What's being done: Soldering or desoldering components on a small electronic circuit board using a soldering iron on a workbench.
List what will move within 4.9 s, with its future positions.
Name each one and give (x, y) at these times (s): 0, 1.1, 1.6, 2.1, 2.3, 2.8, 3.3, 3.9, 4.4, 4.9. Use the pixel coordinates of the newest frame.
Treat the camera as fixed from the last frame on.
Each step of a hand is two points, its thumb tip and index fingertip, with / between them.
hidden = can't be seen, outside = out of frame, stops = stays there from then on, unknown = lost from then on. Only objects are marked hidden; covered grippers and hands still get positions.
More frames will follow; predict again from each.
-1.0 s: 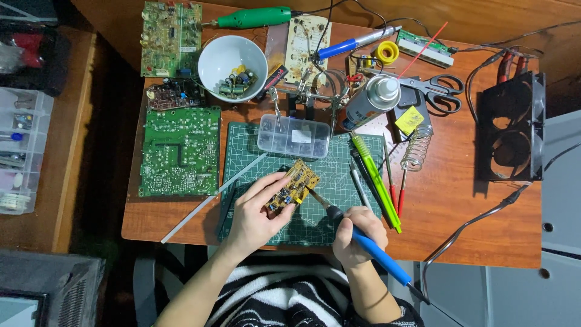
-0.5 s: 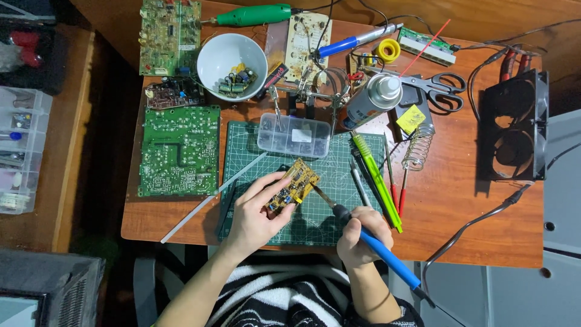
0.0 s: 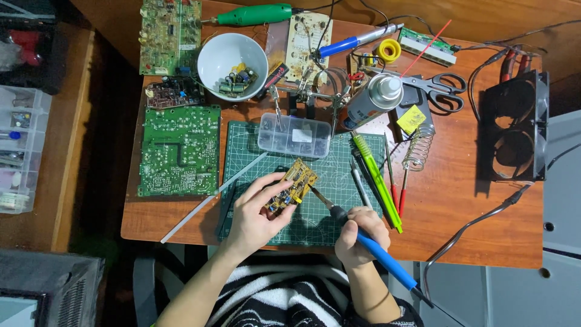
blue-handled soldering iron: (366, 240) (359, 242) (359, 241) (365, 239) (362, 236) (370, 232) (369, 229) stops
left hand: (291, 207)/(291, 183) (293, 210)/(294, 190) (293, 210)/(295, 193) (292, 207)/(296, 196) (291, 206)/(296, 195) (288, 206)/(297, 195) (287, 205)/(297, 194) (288, 206)/(295, 190) (287, 206)/(295, 192) (293, 200)/(286, 178)
right hand: (350, 217)/(348, 222) (345, 224)/(343, 225) (343, 223)/(342, 224) (355, 225)/(351, 221) (350, 222)/(349, 220) (361, 213)/(357, 215) stops

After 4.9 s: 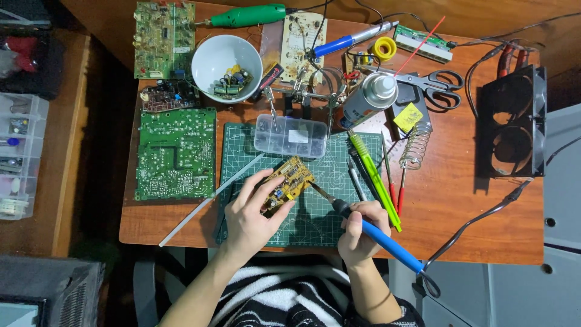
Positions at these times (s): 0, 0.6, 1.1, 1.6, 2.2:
left hand: (290, 201)/(283, 180) (291, 203)/(286, 181) (291, 203)/(286, 181) (289, 204)/(289, 180) (287, 206)/(295, 189)

